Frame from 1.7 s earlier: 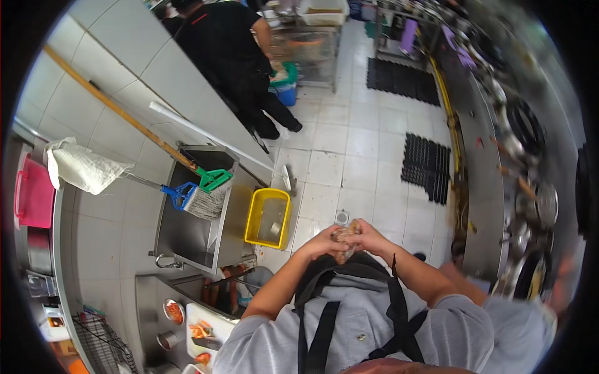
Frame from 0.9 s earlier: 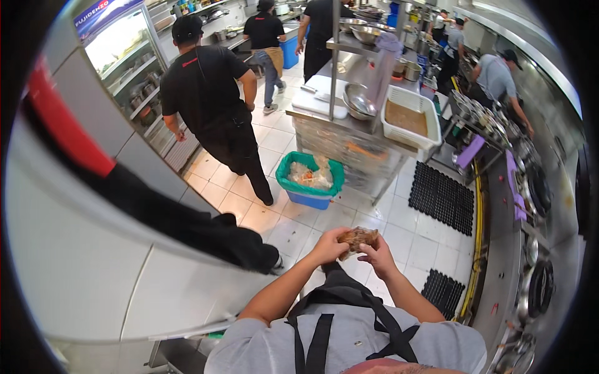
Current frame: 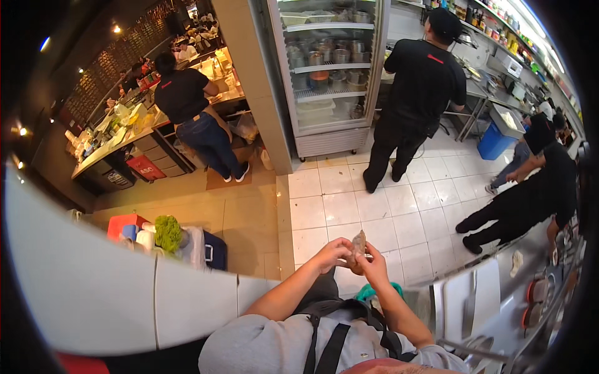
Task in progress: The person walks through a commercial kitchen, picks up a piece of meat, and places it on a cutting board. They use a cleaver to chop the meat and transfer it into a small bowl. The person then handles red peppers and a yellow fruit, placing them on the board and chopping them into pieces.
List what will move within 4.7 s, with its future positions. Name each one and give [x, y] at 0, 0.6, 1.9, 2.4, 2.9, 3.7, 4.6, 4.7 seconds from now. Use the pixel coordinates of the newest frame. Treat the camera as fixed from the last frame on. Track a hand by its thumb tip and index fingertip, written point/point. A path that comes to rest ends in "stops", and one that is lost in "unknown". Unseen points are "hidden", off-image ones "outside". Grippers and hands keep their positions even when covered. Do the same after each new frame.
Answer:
piece of brown meat: [358, 252] [424, 202] [490, 140] [491, 149] [492, 156] [512, 144] [527, 154] [530, 156]
left hand: [350, 253]/[352, 245] [423, 200]/[422, 196] [488, 139]/[489, 144] [466, 133]/[467, 138] [491, 153]/[490, 157] [512, 144]/[511, 146] [528, 157]/[526, 161] [531, 159]/[529, 163]
right hand: [358, 255]/[366, 241] [423, 210]/[425, 208] [489, 142]/[487, 142] [474, 137]/[470, 139] [490, 156]/[487, 158] [513, 144]/[511, 145] [528, 151]/[527, 156] [530, 153]/[529, 157]

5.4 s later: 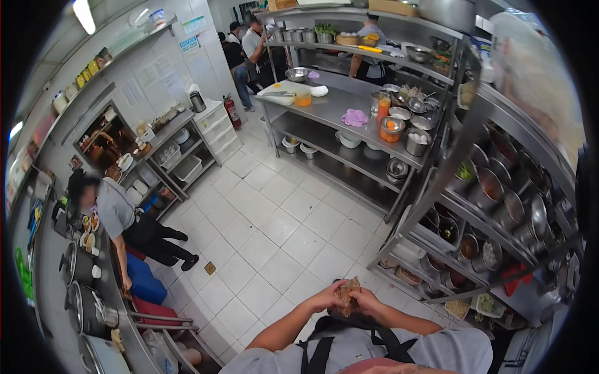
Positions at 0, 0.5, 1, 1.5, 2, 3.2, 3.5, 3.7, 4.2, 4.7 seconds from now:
piece of brown meat: [347, 295] [275, 205] [262, 122] [267, 95] [276, 89] stops
purple cloth: [355, 117] [355, 117] [357, 116] [339, 108] [335, 99] [335, 99] [335, 99] [335, 99] [335, 99] [347, 106]
small bamboo steamer basket: hidden hidden hidden hidden hidden hidden hidden [310, 55] [317, 103] [319, 104]
left hand: [347, 304]/[349, 280] [276, 212]/[271, 206] [265, 129]/[262, 126] [268, 98]/[265, 99] [276, 94]/[275, 92] [276, 93]/[275, 90] [269, 90]/[269, 88] [273, 86]/[275, 83] [281, 95]/[282, 95] [269, 104]/[269, 104]
right hand: [347, 291]/[344, 288] [289, 199]/[290, 207] [354, 119]/[358, 119] [335, 109]/[338, 111] outside unknown

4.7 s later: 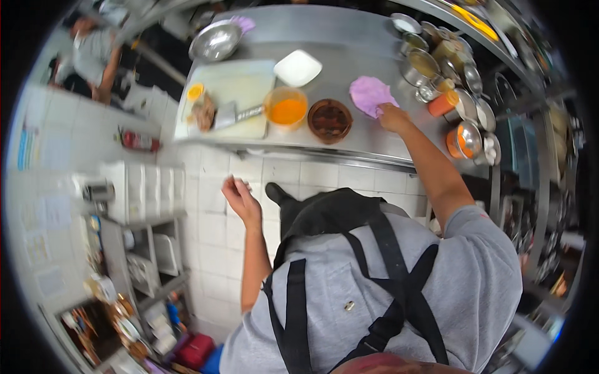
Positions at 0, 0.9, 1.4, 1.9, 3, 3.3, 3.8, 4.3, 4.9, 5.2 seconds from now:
piece of brown meat: [204, 112] [204, 112] [204, 112] [204, 112] [204, 112] [204, 112] [214, 108] [243, 107] [239, 110] [239, 110]
small bamboo steamer basket: [329, 121] [329, 121] [329, 121] [329, 121] [325, 135] [296, 107] stops
small round white dish: hidden [344, 117] [354, 117] [324, 129] [325, 133] [292, 103] [296, 106] stops
steel cleaver: [229, 115] [229, 115] [229, 115] [229, 115] [229, 115] [229, 115] [229, 128] [237, 100] [220, 114] [245, 129]
left hand: [239, 182]/[234, 176] [308, 238]/[312, 235] [296, 226]/[298, 223] [288, 204]/[289, 202] [282, 94]/[277, 81] [189, 104]/[183, 99] [218, 116]/[212, 104] [235, 105]/[234, 106] [228, 126]/[228, 130] [191, 120]/[193, 124]
right hand: [381, 116]/[380, 108] [356, 157]/[357, 143] [356, 125]/[356, 121] [338, 153]/[336, 147] [339, 139]/[342, 136] [285, 115]/[286, 99] [268, 143]/[267, 134] [266, 128]/[278, 130] [251, 130]/[261, 127] [279, 148]/[287, 143]

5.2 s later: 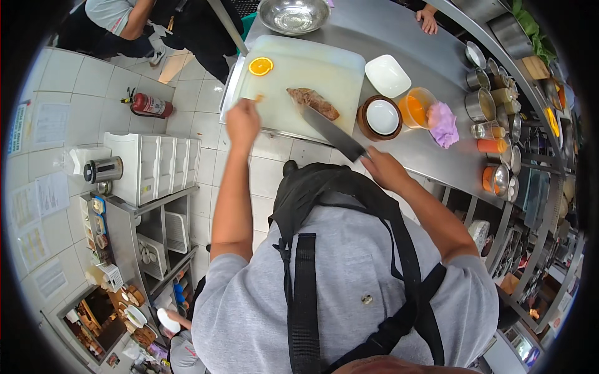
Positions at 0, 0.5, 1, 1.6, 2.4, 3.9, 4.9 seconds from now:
piece of brown meat: [314, 103] [314, 103] [304, 89] [286, 90] [379, 117] [388, 120] [383, 116]
clear plastic wrapper: hidden hidden hidden [288, 88] [381, 116] [393, 119] [219, 84]
steel cleaver: [334, 134] [362, 152] [335, 127] [317, 99] [313, 95] stops
left hand: [252, 101]/[252, 105] [288, 80]/[278, 64] [307, 92]/[302, 81] [279, 83]/[292, 73] [366, 113]/[364, 104] [386, 117]/[386, 113] [204, 97]/[208, 77]
right hand: [363, 159]/[367, 154] [386, 178]/[387, 186] [352, 148]/[353, 158] [331, 120]/[333, 107] [397, 125]/[400, 118] [394, 135]/[394, 128] [403, 124]/[403, 121]

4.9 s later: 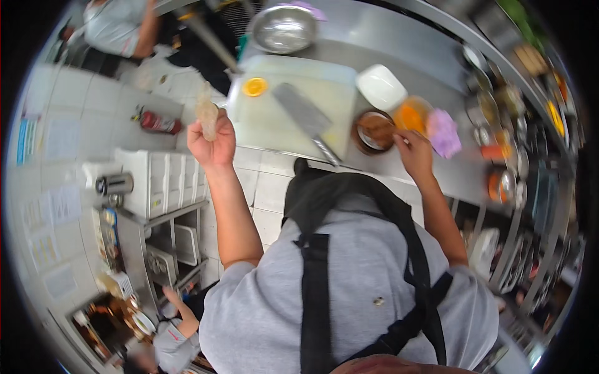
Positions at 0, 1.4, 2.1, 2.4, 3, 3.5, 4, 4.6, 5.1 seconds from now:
clear plastic wrapper: [207, 114] [218, 98] hidden hidden hidden hidden hidden hidden hidden
steel bowl lined with paper towel: hidden outside outside [375, 118] [435, 157] stops
left hand: [196, 125]/[199, 107] [241, 108]/[234, 103] [239, 93]/[240, 86] [300, 90]/[308, 91] [386, 82]/[379, 65] outside [174, 89]/[173, 86] [214, 40]/[215, 36] [247, 49]/[250, 44]
right hand: [396, 137]/[396, 133] outside outside [410, 124]/[411, 115] [434, 196]/[439, 195] [456, 63]/[457, 23] outside outside outside

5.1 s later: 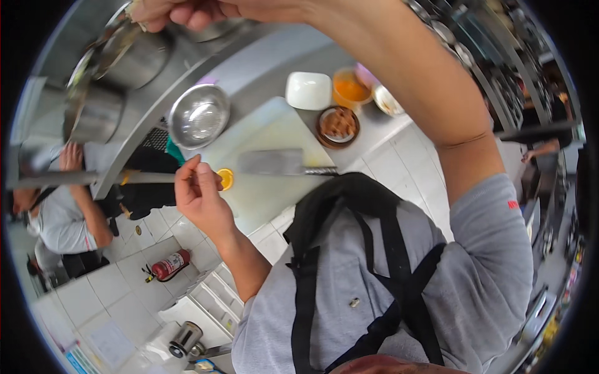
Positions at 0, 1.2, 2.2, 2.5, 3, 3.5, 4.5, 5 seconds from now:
left hand: [202, 165]/[200, 158] [416, 130]/[411, 125] [451, 85]/[449, 81] [445, 97]/[441, 95] [436, 103]/[432, 102] [438, 98]/[433, 95] [373, 162]/[362, 165] [354, 142]/[340, 143]
right hand: [163, 14]/[167, 27] [439, 181]/[439, 167] [542, 102]/[544, 102] [536, 95]/[536, 95] [539, 100]/[540, 101] [544, 79]/[546, 86] [336, 116]/[330, 120] [346, 116]/[335, 119]

